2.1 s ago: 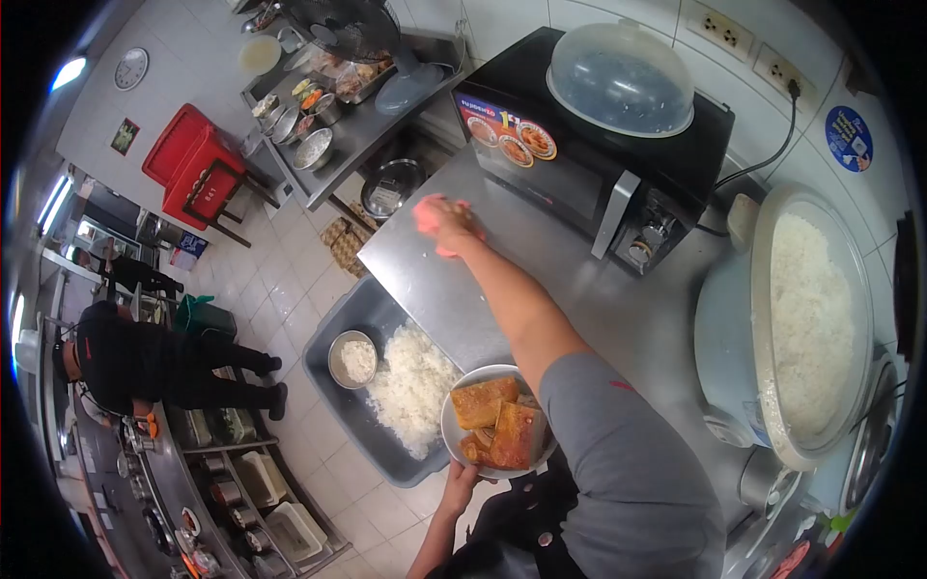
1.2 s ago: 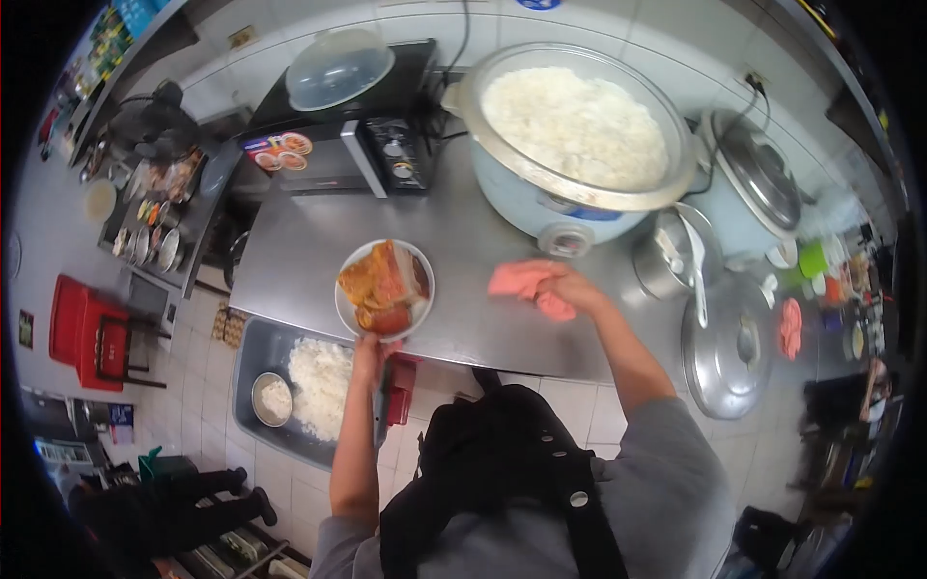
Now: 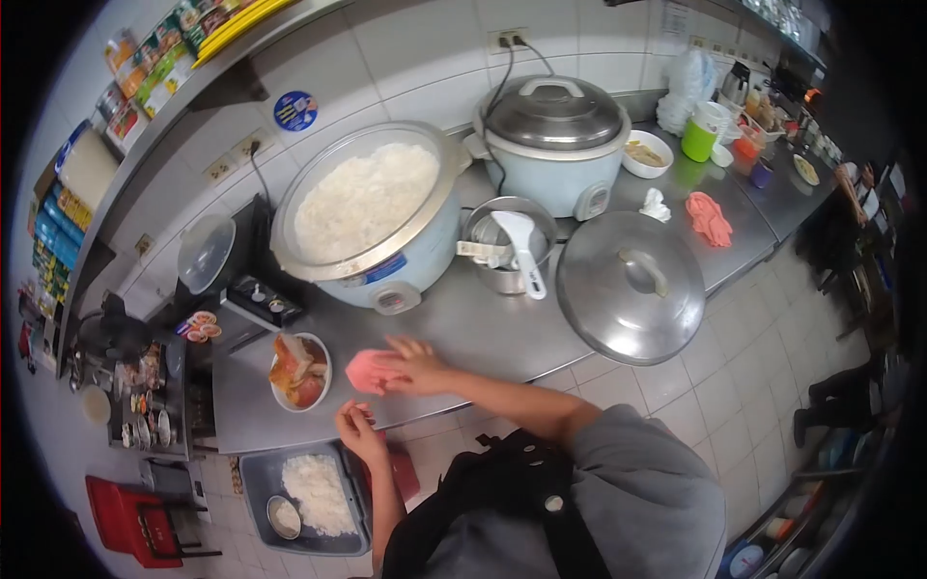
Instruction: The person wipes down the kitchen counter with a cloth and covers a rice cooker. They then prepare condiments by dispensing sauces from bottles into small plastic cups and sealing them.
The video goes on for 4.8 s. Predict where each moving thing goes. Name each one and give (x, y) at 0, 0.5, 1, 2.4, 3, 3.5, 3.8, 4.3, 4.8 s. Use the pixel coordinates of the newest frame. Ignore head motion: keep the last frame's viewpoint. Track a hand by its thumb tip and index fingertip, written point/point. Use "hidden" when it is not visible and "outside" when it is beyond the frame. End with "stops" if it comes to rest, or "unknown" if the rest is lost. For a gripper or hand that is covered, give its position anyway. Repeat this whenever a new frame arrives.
pink cleaning cloth: (375, 371) (396, 361) (390, 371) (347, 390) (370, 397) (340, 361) (442, 352) (643, 278) (767, 287)
large steel rice cooker lid: (630, 287) (628, 286) (673, 260) (352, 191) (356, 183) stops
left hand: (353, 410)/(354, 404) (400, 362)/(370, 349) (392, 374)/(373, 361) (293, 274)/(282, 262) (345, 372)/(346, 363) (347, 381)/(349, 378) (404, 402)/(409, 400) (560, 355)/(570, 355) (649, 279)/(658, 279)
right hand: (391, 377)/(381, 357) (648, 278)/(662, 259) (726, 250)/(735, 238) (334, 165)/(337, 141) (362, 403)/(359, 394) (333, 378)/(335, 368) (443, 379)/(438, 357) (623, 290)/(635, 275) (756, 276)/(754, 272)

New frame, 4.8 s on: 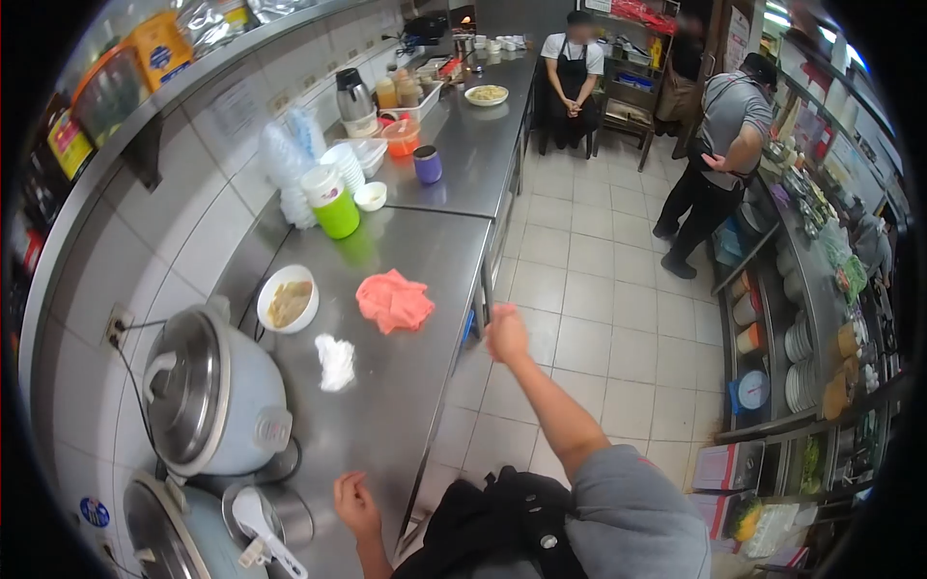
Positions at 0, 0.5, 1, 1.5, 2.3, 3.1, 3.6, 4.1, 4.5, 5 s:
pink cleaning cloth: (503, 321) (522, 225) (469, 168) (402, 208) (397, 481) (428, 565) (348, 462) (400, 369) (403, 427) (413, 412)
crumpled white tissue: (335, 362) (336, 353) (339, 377) (426, 449) (521, 549) (635, 489) (634, 482) (545, 546) (547, 530) (550, 510)
left hand: (359, 486)/(365, 479) (353, 364)/(334, 342) (339, 355)/(332, 364) (419, 432)/(401, 438) (515, 543)/(509, 548) (627, 488)/(629, 488) (628, 487)/(633, 485) (544, 545)/(547, 548) (572, 496)/(577, 500) (547, 506)/(550, 511)
right hand: (483, 316)/(479, 312) (508, 240)/(510, 230) (471, 183)/(474, 181) (397, 230)/(392, 221) (375, 471)/(376, 476) (410, 566)/(420, 560) (369, 474)/(347, 470) (386, 375)/(369, 370) (391, 428)/(404, 437) (405, 413)/(422, 423)

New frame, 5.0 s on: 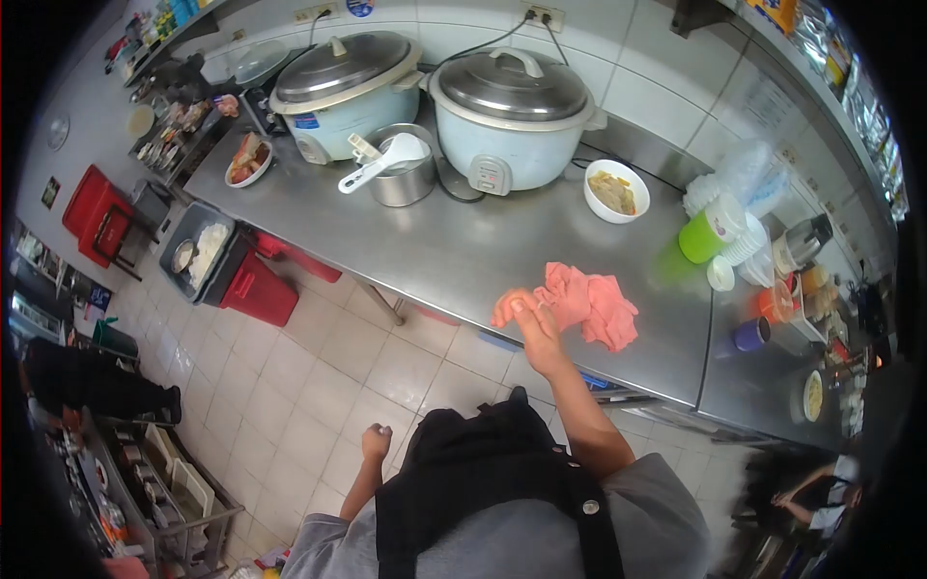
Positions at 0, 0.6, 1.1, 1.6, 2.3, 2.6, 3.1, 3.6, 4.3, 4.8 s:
pink cleaning cloth: (516, 310) (537, 295) (571, 302) (699, 360) (744, 381) (763, 379) (785, 425) (794, 455) (787, 385) (778, 384)
pink cleaning cloth: (591, 304) (591, 304) (610, 315) (716, 373) stops
crumpled white tissue: (382, 430) hidden hidden hidden (680, 398) (726, 384) (754, 405) (777, 407) (771, 405) (782, 408)
left hand: (388, 428)/(382, 430) (389, 440)/(380, 441) (405, 404)/(398, 407) (467, 415)/(457, 419) (690, 399)/(683, 398) (731, 390)/(727, 386) (758, 405)/(754, 404) (779, 409)/(777, 406) (774, 408)/(771, 403) (785, 410)/(782, 407)
right hand: (514, 303)/(503, 319) (530, 312)/(539, 296) (581, 321)/(598, 295) (711, 371)/(725, 357) (754, 379)/(763, 369) (768, 375)/(777, 364) (792, 421)/(799, 416) (796, 446)/(796, 447) (805, 388)/(802, 378) (811, 415)/(804, 415)

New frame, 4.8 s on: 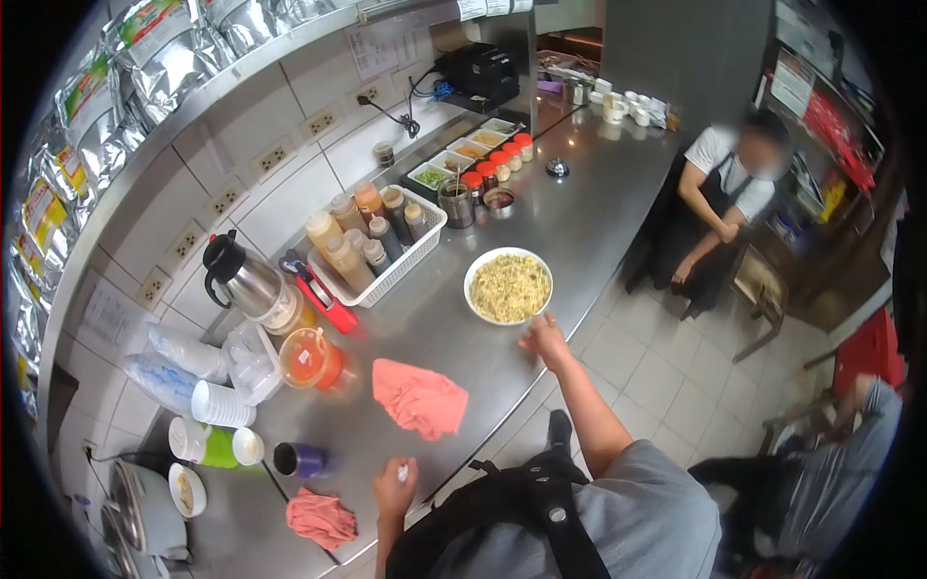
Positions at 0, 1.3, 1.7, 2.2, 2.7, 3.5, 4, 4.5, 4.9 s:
crumpled white tissue: (403, 472) hidden (589, 254) (593, 242) (616, 205) (624, 139) (615, 136) (596, 162) (589, 174)
left hand: (415, 462)/(407, 464) (561, 289)/(557, 283) (587, 249)/(586, 245) (594, 232)/(596, 241) (619, 190)/(618, 190) (623, 131)/(621, 132) (612, 126)/(610, 130) (587, 153)/(588, 161) (584, 167)/(585, 176)
right hand: (527, 317)/(528, 317) (622, 238)/(622, 242) (651, 246)/(645, 251) (630, 218)/(622, 217) (615, 199)/(597, 203) (621, 135)/(599, 132) (612, 135)/(591, 128) (639, 98)/(637, 104) (620, 94)/(621, 95)

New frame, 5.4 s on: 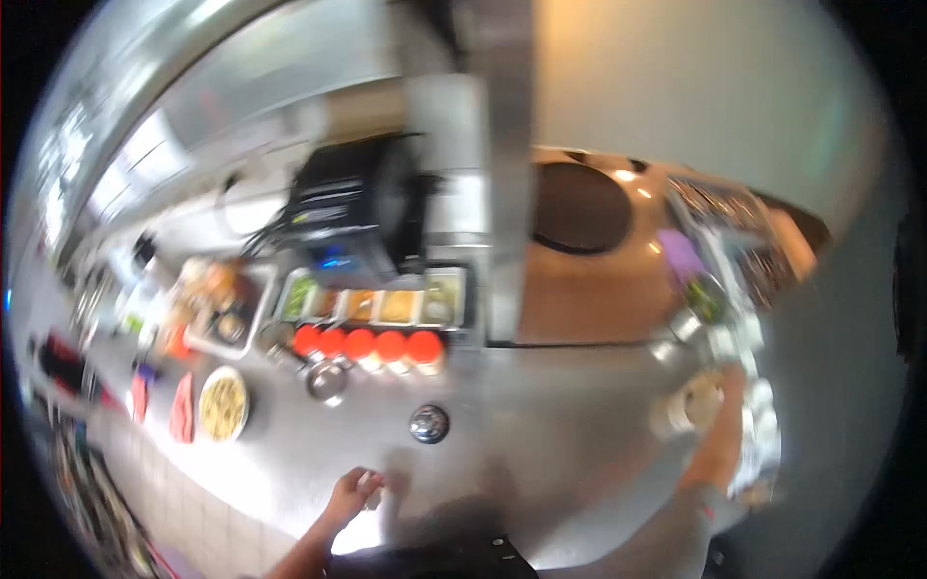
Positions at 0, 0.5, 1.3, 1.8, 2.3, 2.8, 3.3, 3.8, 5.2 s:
crumpled white tissue: (371, 492) (369, 475) (273, 505) (244, 500) (212, 479) stops
small white square sauce dish: hidden hidden (324, 476) (341, 434) (348, 431) stops
small white square sauce dish: hidden hidden (331, 478) (335, 478) (329, 478) (370, 414) (375, 414) stops
left hand: (378, 476)/(380, 478) (381, 481)/(377, 467) (283, 511)/(273, 499) (252, 505)/(242, 494) (216, 481)/(210, 472) (217, 471)/(212, 465) stops
right hand: (714, 376)/(724, 366) (744, 359)/(759, 342) (327, 498)/(324, 466) (329, 455)/(340, 429) (326, 503)/(319, 472) (369, 435)/(368, 407) (245, 417)/(252, 392) (178, 323)/(183, 294) (202, 301)/(206, 293)

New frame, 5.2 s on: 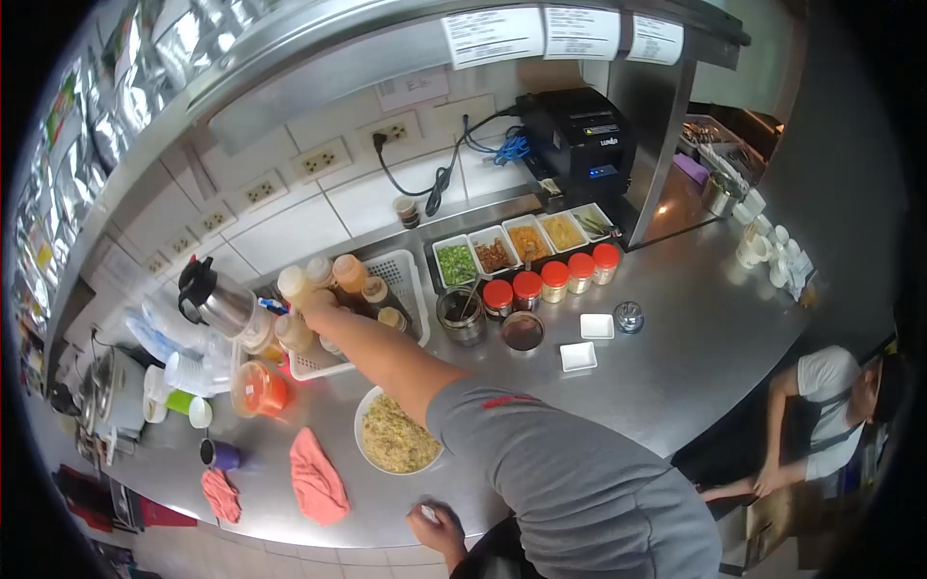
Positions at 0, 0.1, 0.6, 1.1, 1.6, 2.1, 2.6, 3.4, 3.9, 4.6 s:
squeeze bottle of dark sauce: (322, 307) (321, 301) (360, 307) (573, 427) (562, 425) (620, 346) (613, 343) (612, 338) (628, 346) (603, 352)
right hand: (310, 319)/(310, 310) (311, 321)/(309, 304) (319, 300)/(332, 259) (561, 446)/(553, 417) (568, 451)/(547, 414) (634, 362)/(622, 328) (629, 333)/(613, 323) (624, 326)/(612, 321) (633, 368)/(619, 335) (603, 376)/(588, 332)

